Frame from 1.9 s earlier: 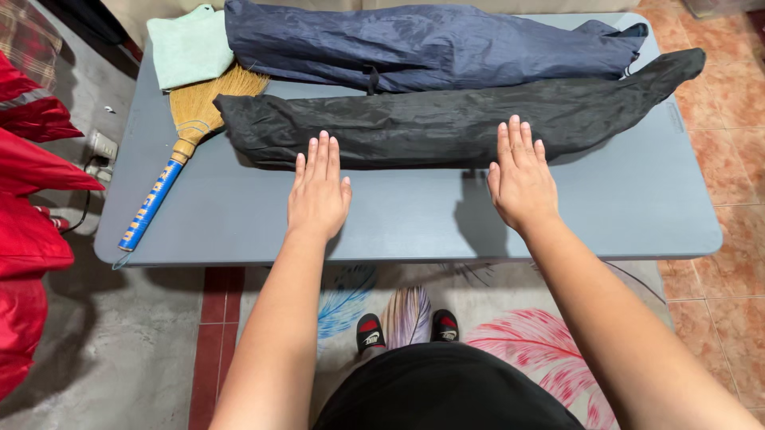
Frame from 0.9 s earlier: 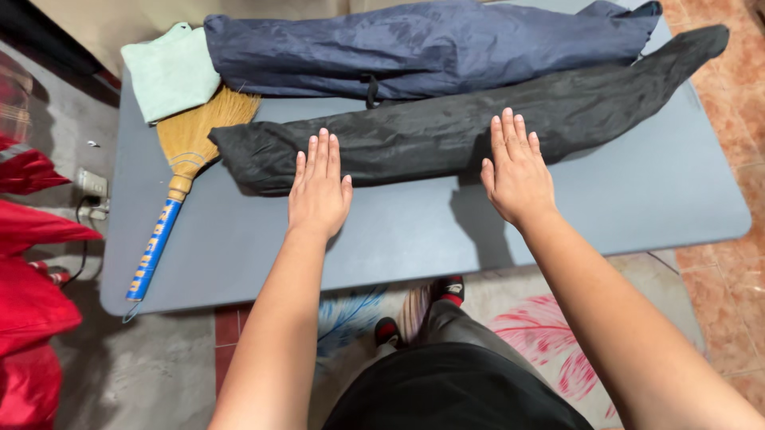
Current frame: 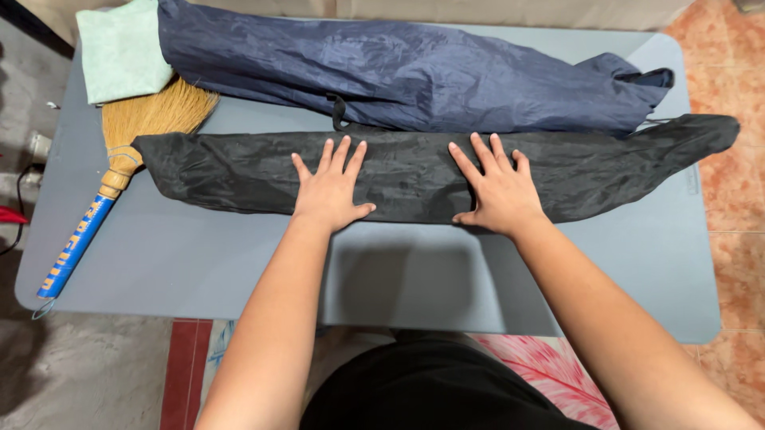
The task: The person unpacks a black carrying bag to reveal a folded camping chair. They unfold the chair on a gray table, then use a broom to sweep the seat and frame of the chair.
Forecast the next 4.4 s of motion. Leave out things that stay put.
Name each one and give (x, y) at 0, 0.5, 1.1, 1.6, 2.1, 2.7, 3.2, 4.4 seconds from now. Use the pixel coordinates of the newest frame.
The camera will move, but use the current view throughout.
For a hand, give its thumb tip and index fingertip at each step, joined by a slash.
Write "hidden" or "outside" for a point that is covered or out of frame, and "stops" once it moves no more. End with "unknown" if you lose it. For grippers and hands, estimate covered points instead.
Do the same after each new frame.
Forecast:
black chair carrying bag: (424, 177) (432, 181) (412, 231) (347, 332) outside outside (313, 420) outside
left hand: (369, 212)/(361, 144) (372, 215)/(375, 149) (367, 265)/(349, 236) (312, 370)/(287, 345) outside outside outside outside
right hand: (459, 224)/(453, 145) (469, 215)/(453, 150) (454, 258)/(431, 203) (422, 278)/(415, 239) (482, 265)/(549, 249) (441, 276)/(426, 269) (391, 329)/(366, 308) (372, 394)/(373, 397)

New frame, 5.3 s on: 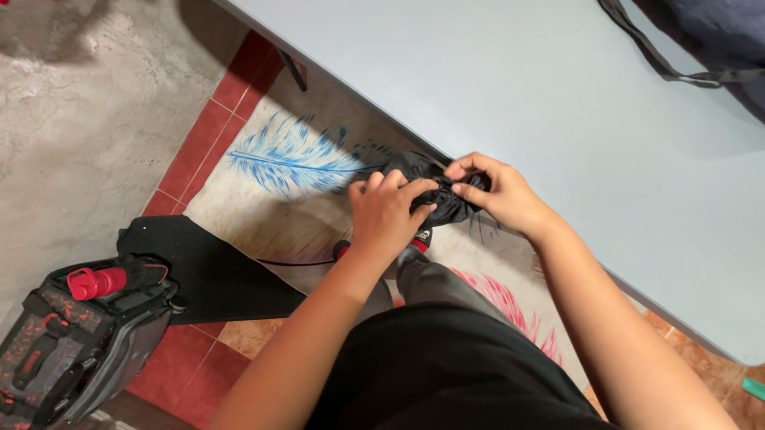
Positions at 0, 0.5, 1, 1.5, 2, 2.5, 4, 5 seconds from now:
black chair carrying bag: (428, 193) (423, 183) (437, 182) (441, 182) (449, 186) (443, 185) (419, 173) (417, 176)
left hand: (433, 208)/(433, 186) (441, 196)/(438, 184) (452, 176)/(444, 173) (452, 171)/(447, 169) (455, 175)/(451, 173) (451, 174)/(447, 172) (434, 167)/(436, 159) (435, 164)/(442, 156)
right hand: (455, 190)/(448, 180) (451, 201)/(449, 188) (462, 170)/(463, 166) (462, 176)/(467, 164) (467, 180)/(471, 170) (465, 174)/(468, 169) (442, 173)/(450, 166) (441, 176)/(447, 167)

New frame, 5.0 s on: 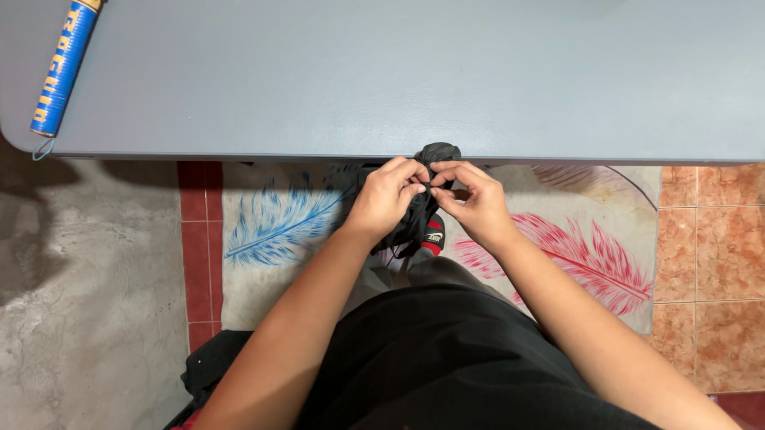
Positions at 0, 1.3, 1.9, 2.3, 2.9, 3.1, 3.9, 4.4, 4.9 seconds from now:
left hand: (422, 188)/(424, 178) (405, 157)/(400, 152) (435, 199)/(436, 178) (420, 180)/(422, 177) (419, 179)/(422, 179) (422, 179)/(424, 178) (423, 176)/(426, 178) (421, 184)/(420, 169) (436, 190)/(425, 173)
right hand: (434, 194)/(434, 183) (439, 188)/(440, 191) (445, 190)/(441, 193) (445, 184)/(439, 180) (432, 191)/(435, 182) (433, 192)/(436, 182) (431, 191)/(434, 182) (431, 189)/(431, 182) (438, 176)/(436, 177)

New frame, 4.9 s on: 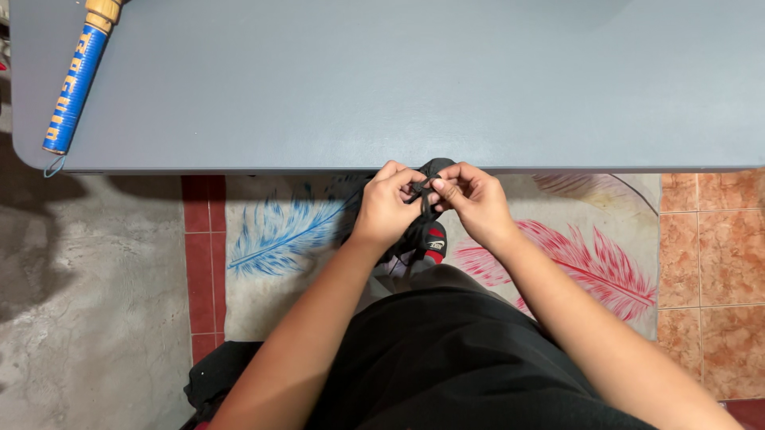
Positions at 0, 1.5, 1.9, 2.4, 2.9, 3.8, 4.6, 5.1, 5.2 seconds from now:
left hand: (437, 196)/(425, 179) (442, 214)/(431, 200) (438, 232)/(425, 217) (435, 210)/(429, 201) (437, 211)/(429, 200) (425, 201)/(438, 196) (450, 222)/(427, 213) (457, 221)/(445, 210) (456, 221)/(444, 210)
right hand: (438, 182)/(436, 183) (482, 149)/(483, 152) (526, 120)/(527, 125) (439, 205)/(447, 190) (444, 198)/(456, 205) (469, 161)/(463, 172) (460, 161)/(471, 177) stops

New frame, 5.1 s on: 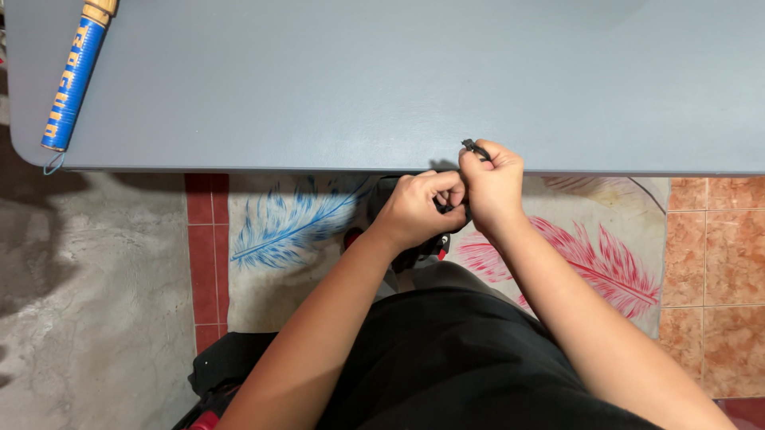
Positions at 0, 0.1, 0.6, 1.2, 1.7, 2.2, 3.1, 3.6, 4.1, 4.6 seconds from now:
left hand: (462, 217)/(450, 205) (461, 217)/(449, 205) (463, 211)/(453, 203) (464, 218)/(446, 211) (465, 210)/(458, 216) (458, 224)/(461, 220) (439, 189)/(436, 187) (428, 192)/(435, 159) (437, 189)/(430, 162) (436, 188)/(430, 165)
right hand: (462, 152)/(475, 173) (464, 154)/(477, 170) (489, 129)/(494, 156) (459, 138)/(468, 168) (519, 122)/(518, 161) (467, 141)/(482, 175) (437, 214)/(452, 189) (447, 210)/(449, 203) (443, 212)/(449, 200) (462, 179)/(454, 178)

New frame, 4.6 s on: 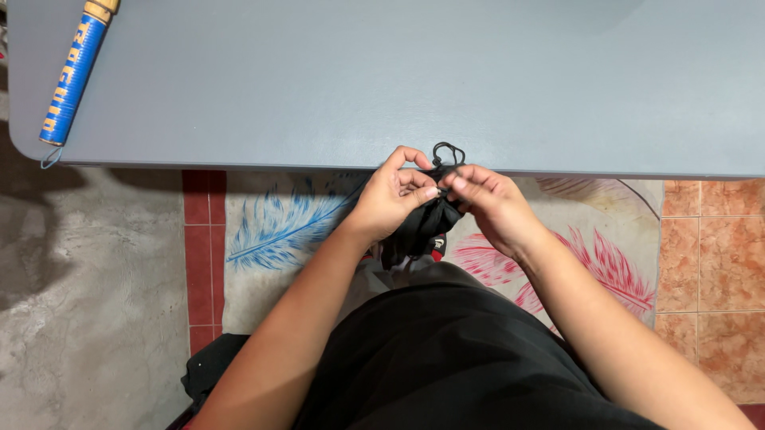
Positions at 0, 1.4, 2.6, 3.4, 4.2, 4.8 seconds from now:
black chair carrying bag: (417, 220) (410, 215) (409, 212) (393, 223) (408, 204) (435, 186)
left hand: (434, 190)/(427, 168) (424, 165)/(423, 169) (403, 184)/(401, 174) (377, 183)/(369, 171) (368, 155)/(359, 164) (421, 59)/(451, 83)
right hand: (459, 181)/(451, 180) (478, 182)/(487, 148) (452, 211)/(457, 201) (428, 215)/(437, 207) (468, 205)/(486, 184) (451, 156)/(434, 108)

